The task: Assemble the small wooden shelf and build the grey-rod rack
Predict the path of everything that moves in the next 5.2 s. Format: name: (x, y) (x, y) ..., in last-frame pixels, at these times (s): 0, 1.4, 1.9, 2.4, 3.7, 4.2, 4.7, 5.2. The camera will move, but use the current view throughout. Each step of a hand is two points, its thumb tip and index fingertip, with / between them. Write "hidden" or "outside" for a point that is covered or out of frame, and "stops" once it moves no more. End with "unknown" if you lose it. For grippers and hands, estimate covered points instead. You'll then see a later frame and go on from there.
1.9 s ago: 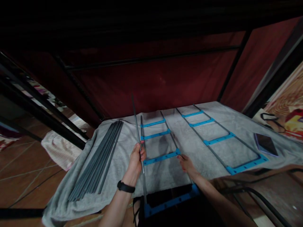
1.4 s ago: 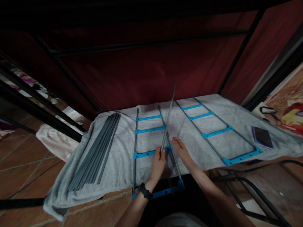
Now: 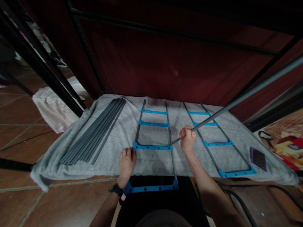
long grey rod: (220, 112) (193, 74) (184, 71) hidden (182, 77) stops
long grey rod: (110, 129) (110, 129) (110, 129) (110, 129) (213, 140) (219, 101) (206, 87) (194, 74)
left hand: (134, 152)/(132, 149) (133, 151)/(133, 150) (133, 151)/(133, 150) (117, 148)/(119, 146) (144, 170)/(149, 167) (129, 139)/(130, 140) stops
right hand: (185, 126)/(187, 135) (172, 104)/(173, 111) (167, 106)/(170, 112) unknown

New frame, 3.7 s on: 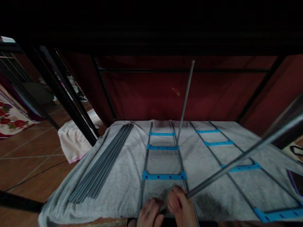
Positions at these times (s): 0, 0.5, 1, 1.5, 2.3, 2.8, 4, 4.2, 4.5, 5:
ladder-shaped rack side with blue crossbars: (163, 163) (163, 163) (163, 163) (163, 163) (163, 163) (163, 163) (163, 163) (163, 163) (164, 164) (142, 155)
long grey rod: (184, 108) (184, 108) (184, 108) (184, 108) (184, 108) (184, 108) (184, 108) (184, 108) (184, 108) (190, 116)
long grey rod: (232, 165) (226, 120) (208, 108) (194, 98) (182, 96) (181, 99) (181, 99) (181, 99) (181, 104) (183, 109)
left hand: (157, 209)/(163, 204) (139, 167)/(140, 168) (139, 168)/(141, 168) (139, 168)/(141, 168) (139, 169)/(141, 168) (140, 169)/(141, 167) (139, 168)/(141, 169) (139, 170)/(141, 168) (146, 178)/(146, 177) unknown
right hand: (175, 188)/(177, 205) (199, 125)/(199, 133) unknown

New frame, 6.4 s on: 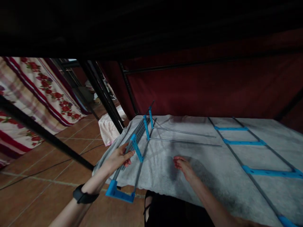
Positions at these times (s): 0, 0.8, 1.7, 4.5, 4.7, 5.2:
ladder-shaped rack side with blue crossbars: (141, 139) (141, 140) (143, 140) (136, 135) stops
left hand: (137, 153)/(135, 145) (117, 173)/(119, 165) (120, 169)/(121, 163) unknown
right hand: (177, 160)/(174, 159) (135, 127)/(134, 134) (137, 129)/(135, 135) (225, 170)/(218, 166) (230, 164)/(224, 158) (246, 150)/(241, 149)

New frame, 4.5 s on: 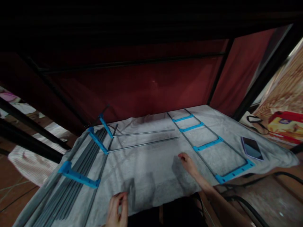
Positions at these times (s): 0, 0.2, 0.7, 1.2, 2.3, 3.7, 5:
ladder-shaped rack side with blue crossbars: (201, 137) (201, 137) (201, 137) (201, 137) (196, 142) (185, 131) (188, 135)
long grey rod: (144, 144) (144, 144) (144, 144) (144, 144) (144, 144) (144, 144) (137, 143)
long grey rod: (145, 132) (145, 132) (145, 132) (144, 130) (140, 129) (137, 131) (138, 132)
right hand: (184, 159)/(179, 157) (186, 151)/(182, 148) (195, 134)/(192, 135) (185, 136)/(184, 136) (201, 130)/(201, 131) (183, 118)/(186, 116) (182, 117)/(183, 116)

